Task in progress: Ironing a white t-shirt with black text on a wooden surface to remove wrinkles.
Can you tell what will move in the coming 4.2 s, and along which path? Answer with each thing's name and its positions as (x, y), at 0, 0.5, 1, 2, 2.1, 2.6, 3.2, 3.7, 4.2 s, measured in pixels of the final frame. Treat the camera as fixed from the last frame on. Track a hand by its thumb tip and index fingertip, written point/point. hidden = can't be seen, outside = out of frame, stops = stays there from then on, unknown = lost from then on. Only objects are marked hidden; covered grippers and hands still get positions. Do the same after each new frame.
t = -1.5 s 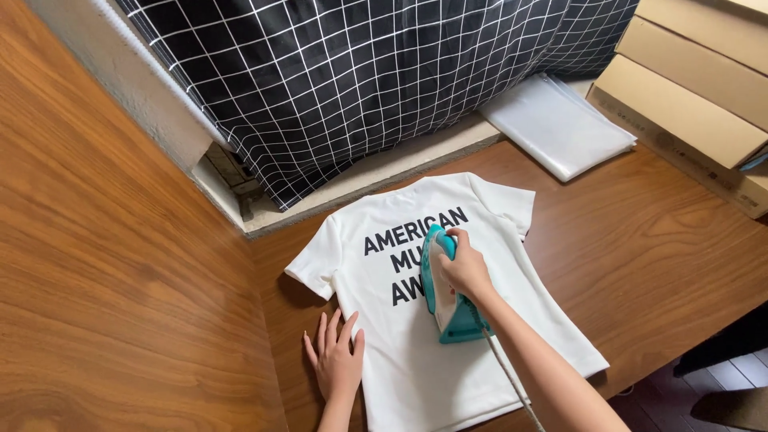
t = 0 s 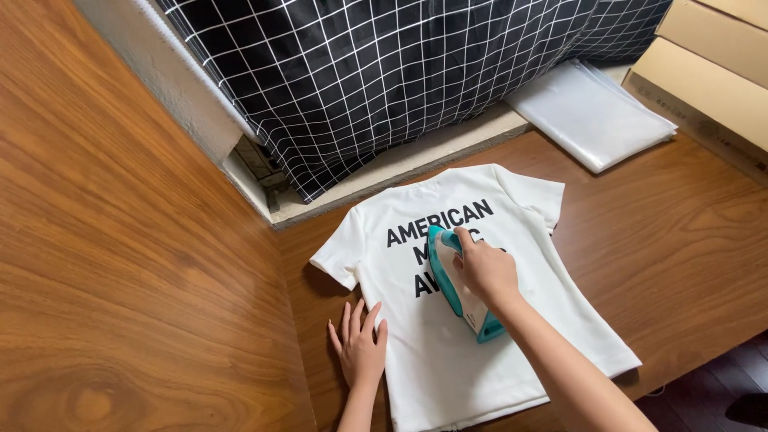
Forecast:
right hand: (461, 254)/(461, 236) (464, 254)/(462, 236) (460, 252)/(462, 234) (466, 250)/(475, 227) (471, 249)/(477, 232) (461, 253)/(463, 226) (462, 259)/(455, 242) (451, 262)/(442, 248) (459, 264)/(449, 244)

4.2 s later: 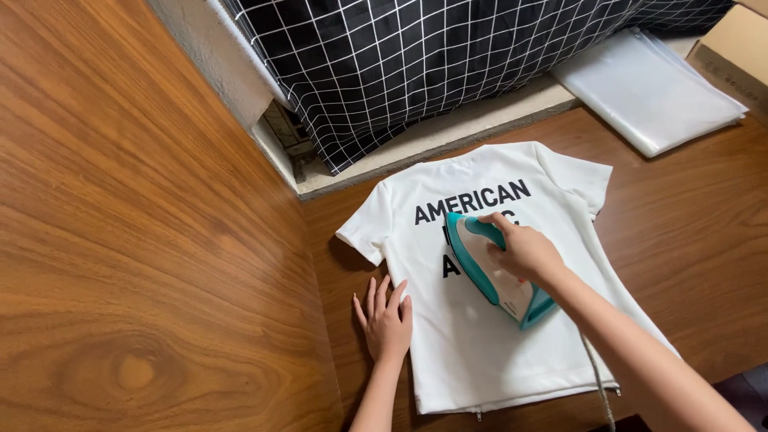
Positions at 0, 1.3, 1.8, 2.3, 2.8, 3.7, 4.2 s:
teal and white iron: (497, 269) (480, 274) (489, 291) (435, 226) (447, 233) (528, 317) (521, 316)
right hand: (494, 245)/(483, 224) (473, 256)/(463, 226) (489, 279)/(488, 243) (427, 207)/(424, 180) (436, 214)/(436, 187) (521, 297)/(537, 267) (513, 296)/(512, 266)

